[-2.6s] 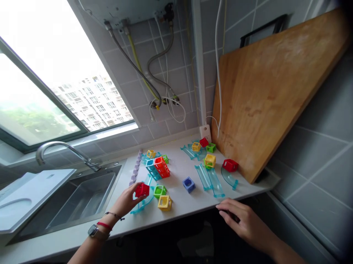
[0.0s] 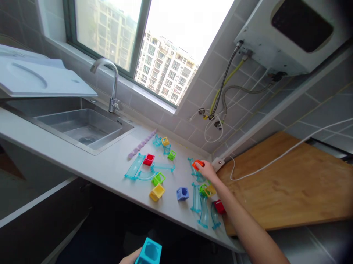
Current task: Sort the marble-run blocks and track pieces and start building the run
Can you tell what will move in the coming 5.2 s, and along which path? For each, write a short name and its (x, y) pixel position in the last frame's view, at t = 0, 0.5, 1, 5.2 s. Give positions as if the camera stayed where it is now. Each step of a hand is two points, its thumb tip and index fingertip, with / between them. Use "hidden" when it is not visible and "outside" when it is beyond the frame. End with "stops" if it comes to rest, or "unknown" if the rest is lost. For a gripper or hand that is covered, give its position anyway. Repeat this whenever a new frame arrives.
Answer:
orange cube block: hidden hidden (156, 229) (167, 147)
orange cube block: hidden hidden (154, 247) (218, 192)
right hand: (197, 163)/(197, 163) (202, 162)/(203, 160) (182, 198)/(177, 187) outside/(187, 257)

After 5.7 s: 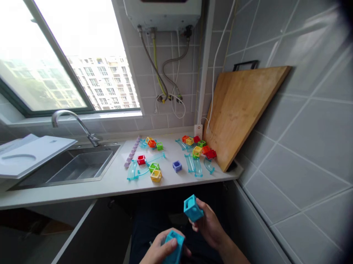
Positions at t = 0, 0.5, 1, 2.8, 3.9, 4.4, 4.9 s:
cyan cube block: (193, 208) (175, 182) (156, 163) (152, 162) stops
cyan cube block: (174, 243) (169, 237) (157, 244) (191, 138) stops
cyan cube block: (171, 259) (161, 262) outside hidden (149, 150) stops
left hand: (177, 237)/(184, 239) (160, 227)/(171, 226) (144, 232)/(155, 232) unknown
right hand: (195, 201)/(189, 207) (175, 183)/(179, 179) (154, 166)/(156, 162) (184, 144)/(184, 139) (174, 177)/(171, 178) (174, 178)/(171, 179) (202, 173)/(203, 169)

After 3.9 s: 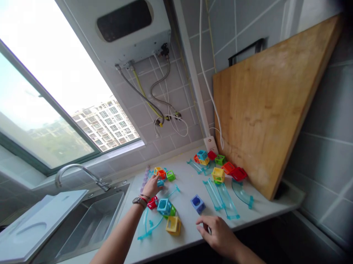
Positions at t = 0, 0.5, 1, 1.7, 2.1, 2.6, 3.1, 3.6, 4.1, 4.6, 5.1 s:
red cube block: (153, 202) (153, 202) (153, 202) (153, 202) (158, 191) (159, 191) (159, 191) (159, 191) (165, 189) (168, 183) (168, 183)
red cube block: (212, 155) (212, 155) (212, 155) (212, 155) (212, 155) (212, 155) (212, 155) (207, 154) (198, 154) (195, 154) (195, 154)
red cube block: (239, 174) (239, 174) (239, 174) (233, 172) (218, 174) (217, 174) (223, 174) (213, 175) (202, 176) stops
yellow cube block: (173, 225) (173, 225) (173, 225) (175, 223) (178, 211) (182, 210) stops
dark blue cube block: (198, 204) (198, 204) (198, 204) (198, 204) (188, 202) stops
yellow cube block: (218, 175) (218, 175) (218, 175) (216, 173) (201, 175) (200, 173) (200, 173) (199, 173) (192, 174) stops
yellow cube block: (158, 171) (158, 171) (158, 171) (158, 171) (158, 171) (158, 171) (158, 171) (166, 166) (174, 164) stops
yellow cube block: (205, 161) (205, 161) (205, 161) (205, 161) (205, 161) (205, 161) (205, 161) (205, 161) (192, 161) stops
cyan cube block: (164, 207) (164, 207) (164, 207) (164, 207) (171, 194) (176, 192) stops
cyan cube block: (202, 155) (202, 155) (202, 155) (202, 155) (202, 155) (202, 155) (202, 155) (202, 155) (189, 155) (186, 155) (186, 155)
cyan cube block: (161, 183) (161, 182) (161, 182) (161, 182) (161, 182) (161, 182) (161, 182) (161, 182) (171, 181) (172, 177) (172, 177)
orange cube block: (197, 158) (197, 158) (197, 158) (197, 158) (197, 158) (197, 158) (197, 158) (197, 158) (185, 158) hidden hidden
orange cube block: (162, 175) (162, 175) (162, 175) (162, 175) (162, 175) (162, 175) (162, 175) (167, 172) (175, 171) stops
orange cube block: (229, 168) (229, 168) (229, 168) (229, 168) (224, 167) (221, 167) (223, 166) (212, 168) (201, 168) stops
green cube block: (170, 212) (170, 212) (170, 212) (170, 212) (176, 200) (181, 199) stops
green cube block: (170, 175) (170, 175) (170, 175) (170, 175) (170, 175) (170, 175) (170, 175) (177, 173) (185, 173) stops
green cube block: (221, 160) (221, 160) (221, 160) (221, 160) (221, 160) (221, 160) (220, 159) (213, 160) (205, 157) (201, 158) (201, 158)
green cube block: (217, 180) (217, 180) (217, 180) (215, 179) (201, 180) (200, 179) (200, 179) (197, 177) (193, 180) hidden hidden
clear blue straight track: (143, 224) (143, 224) (143, 224) (151, 207) (155, 204) (159, 206) (159, 206) (159, 206) (159, 204) (160, 194) (160, 194)
clear blue curved track: (155, 226) (155, 226) (155, 226) (161, 213) (166, 206) (168, 203) stops
clear blue straight track: (213, 194) (213, 194) (213, 194) (213, 194) (195, 195) (195, 192) (195, 192) (195, 192) (188, 191) stops
clear blue wavy track: (228, 202) (228, 202) (228, 202) (221, 203) (203, 201) (200, 195) (200, 195) (200, 195) (197, 194) (199, 191) (199, 191)
clear blue curved track: (242, 194) (242, 194) (242, 194) (242, 194) (242, 194) (242, 194) (242, 194) (242, 194) (209, 189) stops
clear blue curved track: (173, 193) (173, 193) (173, 193) (173, 193) (173, 179) (172, 179) (172, 179) (172, 179) (178, 183) stops
clear blue straight track: (195, 166) (195, 166) (195, 166) (195, 166) (195, 166) (195, 166) (195, 166) (195, 166) (185, 166) (183, 165) hidden
small clear blue track: (153, 176) (153, 176) (153, 176) (153, 176) (153, 176) (153, 176) (153, 176) (159, 174) (164, 171) (169, 169) (170, 168)
left hand: (165, 184)/(162, 178) (141, 248)/(139, 238) outside (176, 226)/(158, 201) (177, 215)/(166, 198) (150, 202)/(143, 193) (151, 164)/(149, 164) (163, 164)/(165, 164) (171, 161)/(174, 161) (163, 158)/(169, 159) (176, 242)/(159, 206)
right hand: (198, 227)/(195, 227) (198, 227)/(196, 228) (239, 216)/(237, 206) (217, 183)/(223, 173) (201, 184)/(206, 175) (220, 185)/(219, 183) (222, 156)/(222, 152) (210, 161)/(210, 157) (199, 161)/(198, 160) (200, 160)/(197, 160) (207, 156)/(205, 157)

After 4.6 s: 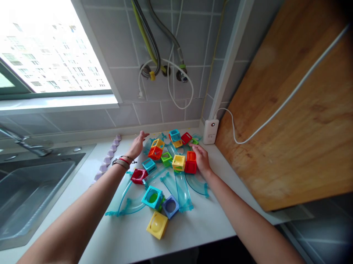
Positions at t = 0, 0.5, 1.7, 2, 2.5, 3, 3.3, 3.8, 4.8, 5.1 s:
red cube block: (139, 176) (139, 176) (139, 176) (139, 176) (139, 176) (139, 176) (139, 176) (142, 172) (131, 169) (129, 166)
left hand: (143, 131)/(150, 134) (139, 250)/(122, 203) (124, 209)/(125, 204) (131, 207)/(131, 204) (137, 207)/(139, 204) (134, 206)/(136, 202) (139, 170)/(136, 164) (144, 177)/(141, 173) (131, 171)/(136, 166) (128, 169)/(132, 164)
right hand: (193, 146)/(189, 145) (204, 144)/(200, 144) (205, 144)/(199, 145) (202, 144)/(197, 145) (205, 143)/(202, 144) (207, 142)/(202, 143) (201, 146)/(199, 148) (195, 153)/(193, 154) (141, 175)/(126, 160) (135, 176)/(125, 157)

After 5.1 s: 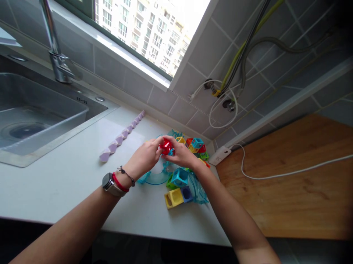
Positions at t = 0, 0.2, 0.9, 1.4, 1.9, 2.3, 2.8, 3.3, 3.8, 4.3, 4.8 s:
red cube block: (165, 146) (171, 138) (165, 149) (153, 142) (155, 145) (160, 148) (169, 158) (163, 157) (161, 159) (164, 163) (161, 161)
red cube block: (202, 148) (202, 148) hidden hidden (201, 148) (212, 136) (180, 145) (172, 150) (176, 152) (184, 155) (179, 157)
left hand: (163, 148)/(166, 146) (168, 144)/(166, 129) (173, 161)/(170, 150) (159, 139)/(161, 142) (161, 144)/(163, 145) (169, 157)/(166, 146) (177, 174)/(179, 157) (174, 174)/(179, 155) (177, 175)/(174, 164) (182, 177)/(168, 168) (177, 175)/(168, 165)
right hand: (163, 157)/(162, 137) (168, 151)/(171, 130) (201, 146)/(204, 138) (202, 146)/(203, 147) (201, 144)/(202, 145) (210, 136)/(211, 135) (180, 161)/(181, 136) (173, 162)/(174, 139) (176, 166)/(175, 144) (181, 172)/(183, 146) (177, 174)/(176, 150)

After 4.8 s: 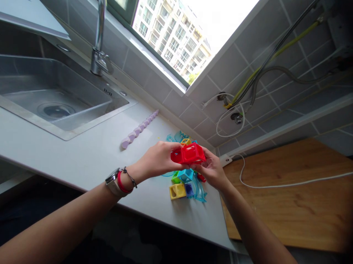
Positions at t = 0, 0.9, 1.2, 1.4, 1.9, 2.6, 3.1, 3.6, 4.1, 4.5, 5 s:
red cube block: (177, 155) (180, 157) (180, 159) (180, 160) (180, 160) (178, 159) (179, 159) (177, 159) (180, 165) (183, 173) (183, 176)
red cube block: (193, 153) (187, 145) (187, 147) (187, 148) (186, 150) (186, 153) (186, 153) (185, 153) (189, 163) (194, 174) (195, 175)
red cube block: (201, 177) (204, 175) (205, 175) (209, 174) (211, 172) (210, 172) (217, 174) (216, 179) (229, 171) (215, 180) (217, 174)
left hand: (190, 168)/(182, 159) (193, 157)/(190, 150) (193, 158)/(189, 151) (193, 160)/(190, 154) (192, 162)/(189, 155) (190, 164)/(186, 157) stops
right hand: (191, 166)/(190, 147) (202, 181)/(203, 174) (203, 180)/(205, 174) (205, 175)/(205, 173) (205, 172)/(208, 170) (204, 174)/(206, 171) (208, 177)/(217, 171) (218, 169)/(214, 175) (230, 180)/(235, 161) (210, 192)/(228, 169) (206, 189)/(225, 160)

